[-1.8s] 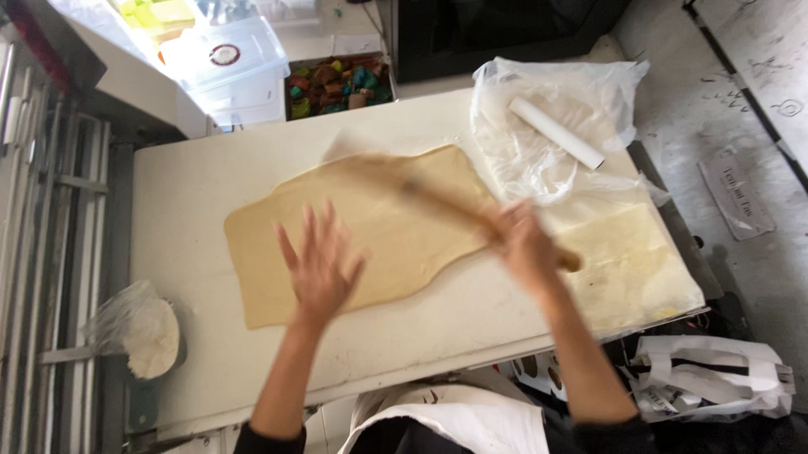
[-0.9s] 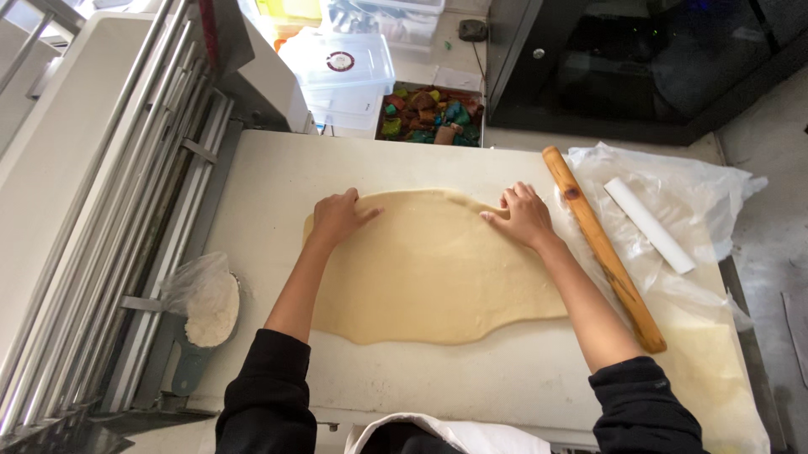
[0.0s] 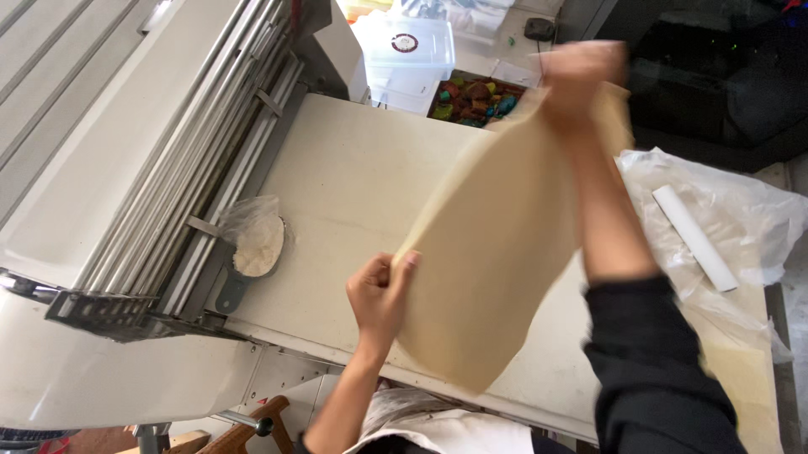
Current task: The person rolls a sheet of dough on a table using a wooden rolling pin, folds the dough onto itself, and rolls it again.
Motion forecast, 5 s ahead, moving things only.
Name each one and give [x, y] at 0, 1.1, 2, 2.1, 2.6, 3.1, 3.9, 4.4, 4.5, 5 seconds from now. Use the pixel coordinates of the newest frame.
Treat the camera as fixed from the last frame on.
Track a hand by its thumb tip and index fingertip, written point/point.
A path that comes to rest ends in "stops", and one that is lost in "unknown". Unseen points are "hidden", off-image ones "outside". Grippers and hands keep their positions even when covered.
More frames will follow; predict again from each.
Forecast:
wooden rolling pin: [636, 245] [636, 245] [444, 242] [439, 251] [449, 242] [453, 230] [463, 190] [457, 182] [462, 158] [455, 179]
sheet of dough: [499, 246] [459, 220] stops
left hand: [411, 257]/[407, 272] [382, 294]/[352, 260] [404, 209]/[396, 174] [406, 207]/[397, 177] [414, 228]/[413, 190] [404, 230]/[409, 199] [411, 149]/[399, 123] [420, 179]/[410, 133] [420, 136]/[400, 95] [405, 172]/[398, 141]
right hand: [499, 85]/[514, 80] [588, 284]/[634, 269] [487, 254]/[492, 226] [499, 235]/[510, 207] [503, 248]/[526, 216] [510, 259]/[514, 228] [524, 159]/[534, 141] [504, 174]/[507, 149] [515, 125]/[519, 110] [505, 187]/[507, 164]

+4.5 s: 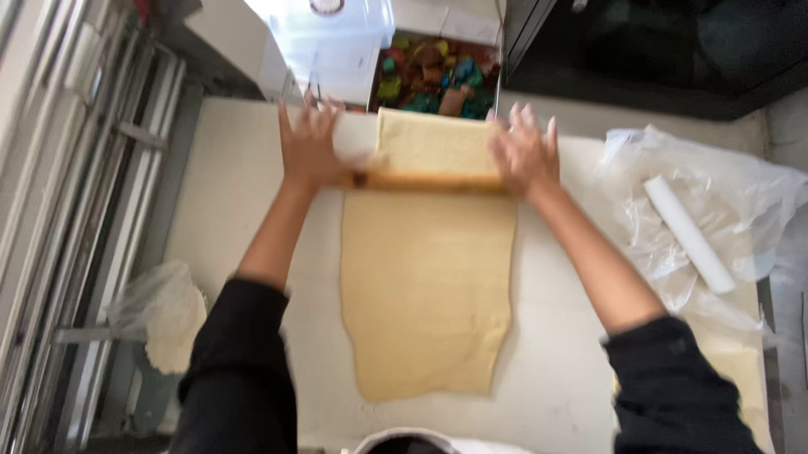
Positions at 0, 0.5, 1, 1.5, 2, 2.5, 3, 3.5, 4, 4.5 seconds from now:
wooden rolling pin: [424, 183] [418, 218] [418, 258] [420, 316] [412, 399] [418, 399] [421, 416] outside [388, 438] [355, 448]
left hand: [368, 162]/[335, 109] [354, 215]/[340, 174] [348, 255]/[325, 228] [377, 248]/[350, 200] [377, 403]/[340, 360] [337, 401]/[329, 382] [361, 372]/[341, 321] outside outside outside
right hand: [488, 144]/[491, 116] [481, 227]/[480, 194] [487, 258]/[500, 236] [488, 226]/[501, 188] [488, 372]/[499, 327] [513, 403]/[519, 385] [469, 396]/[475, 344] outside/[462, 444] [388, 374]/[353, 353] [335, 372]/[292, 351]

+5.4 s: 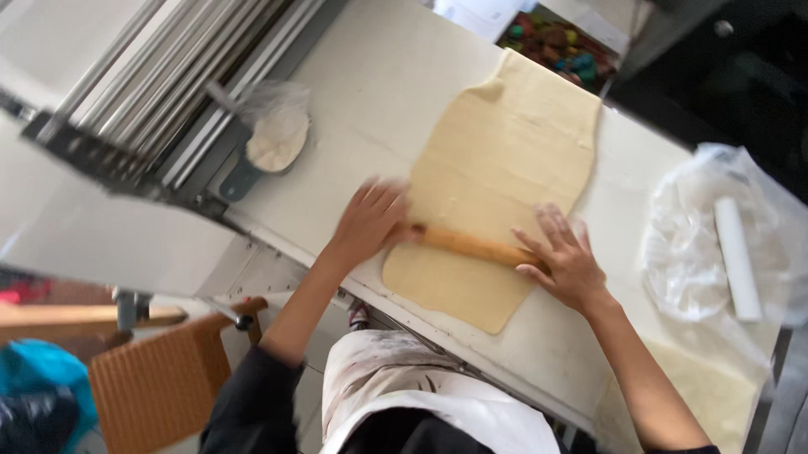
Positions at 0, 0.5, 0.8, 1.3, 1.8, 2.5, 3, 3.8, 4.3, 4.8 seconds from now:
wooden rolling pin: [465, 245] [540, 179] [551, 177] [535, 199] [585, 106] [582, 83] [578, 72] [606, 21] [585, 50] [629, 142]
left hand: [412, 235]/[403, 206] [479, 138]/[490, 101] [453, 230]/[449, 169] [437, 231]/[443, 184] [485, 146]/[502, 111] [494, 116]/[507, 76] [491, 74]/[490, 38] [481, 122]/[491, 80] [503, 50]/[496, 36] [457, 133]/[462, 91]
right hand: [512, 270]/[512, 227] [568, 195]/[598, 170] [536, 274]/[554, 251] [532, 296]/[551, 265] [580, 177]/[588, 154] [591, 150]/[613, 124] [616, 113]/[624, 98] [565, 167]/[583, 142] [584, 125]/[605, 105] [588, 243]/[605, 224]

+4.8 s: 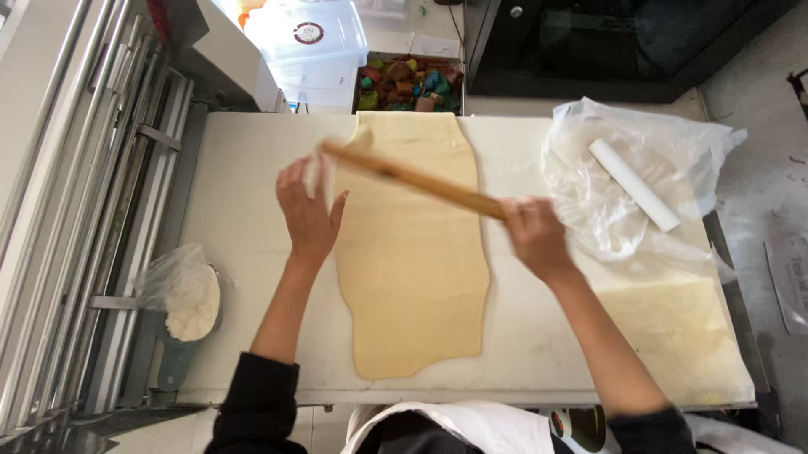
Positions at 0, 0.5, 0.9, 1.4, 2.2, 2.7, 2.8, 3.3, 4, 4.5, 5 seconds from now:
wooden rolling pin: [432, 185] [579, 229] [533, 245] stops
sheet of dough: [412, 243] [412, 243] [415, 247] [410, 244] [412, 263] [419, 291] [418, 316] [419, 318] [407, 248] [414, 259] [410, 257]
left hand: [346, 195]/[326, 163] [356, 177]/[328, 149] [360, 153]/[341, 154] [373, 113]/[366, 129] [363, 206]/[356, 222] [362, 279]/[345, 290] [357, 328]/[347, 331] [377, 349]/[357, 348] [344, 220]/[314, 200] [351, 337]/[308, 316] [370, 293]/[337, 261]
right hand: [504, 220]/[505, 200] [579, 282]/[602, 271] [480, 203]/[508, 174] [441, 119]/[453, 126] [463, 199]/[466, 203] [475, 275]/[485, 259] [488, 315]/[496, 291] [463, 322]/[474, 300] [460, 213]/[482, 182] [493, 319]/[519, 281] [466, 283]/[489, 260]

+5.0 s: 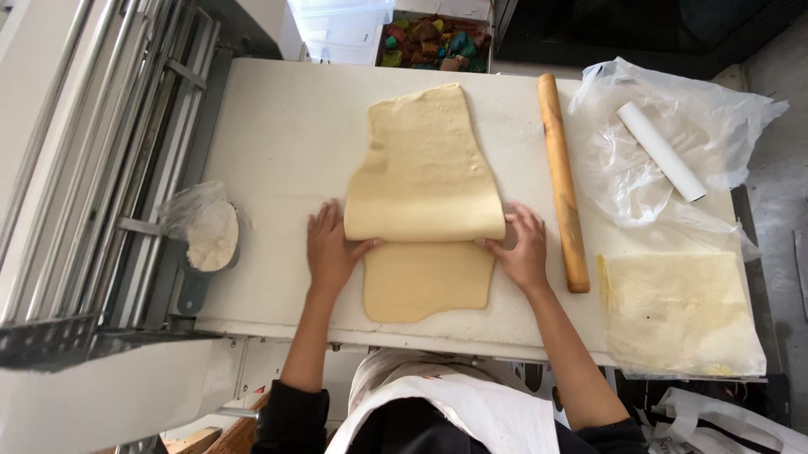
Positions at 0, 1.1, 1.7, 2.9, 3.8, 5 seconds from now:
wooden rolling pin: [562, 183] [562, 183] [538, 190] [545, 167] [410, 137] [415, 76]
sheet of dough: [424, 212] [428, 268] [428, 259] [428, 256] [430, 240] [430, 240]
left hand: [383, 241]/[353, 208] [369, 379]/[326, 321] [402, 290]/[376, 254] [376, 159]/[358, 157] [393, 210]/[374, 168] [370, 115]/[353, 72]
right hand: [477, 240]/[502, 221] [491, 385]/[481, 369] [540, 239]/[577, 211] [538, 189]/[573, 174] [482, 177]/[489, 154] [481, 92]/[486, 85]

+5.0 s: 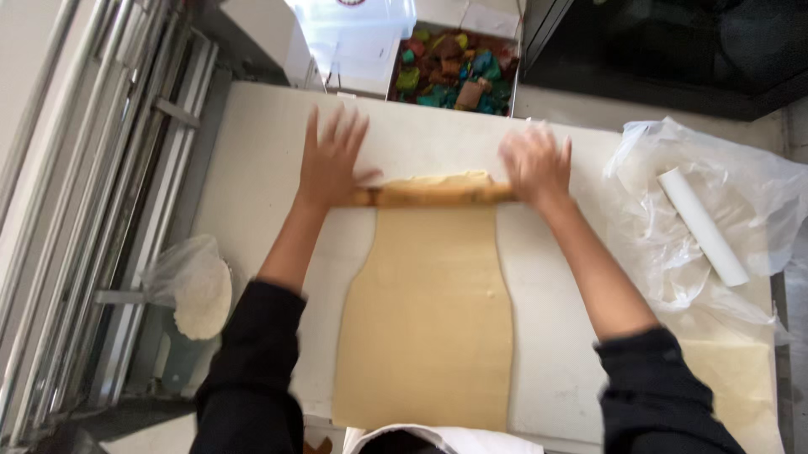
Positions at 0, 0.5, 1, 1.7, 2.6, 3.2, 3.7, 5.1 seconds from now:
wooden rolling pin: [436, 195] [432, 240] [436, 291] [490, 286] [534, 276] [443, 335] [405, 325] [333, 300]
left hand: [376, 171]/[359, 123] [389, 203]/[384, 192] [454, 211]/[482, 187] [479, 240]/[514, 209] [588, 247]/[618, 188] [486, 416]/[440, 379] [422, 353]/[370, 339] [337, 337]/[304, 347]
right hand: [503, 155]/[509, 144] [484, 296]/[509, 283] [375, 365]/[428, 338] [449, 343]/[498, 321] [517, 320]/[549, 322] [473, 278]/[452, 268] [385, 240]/[351, 219] [308, 203]/[289, 188]

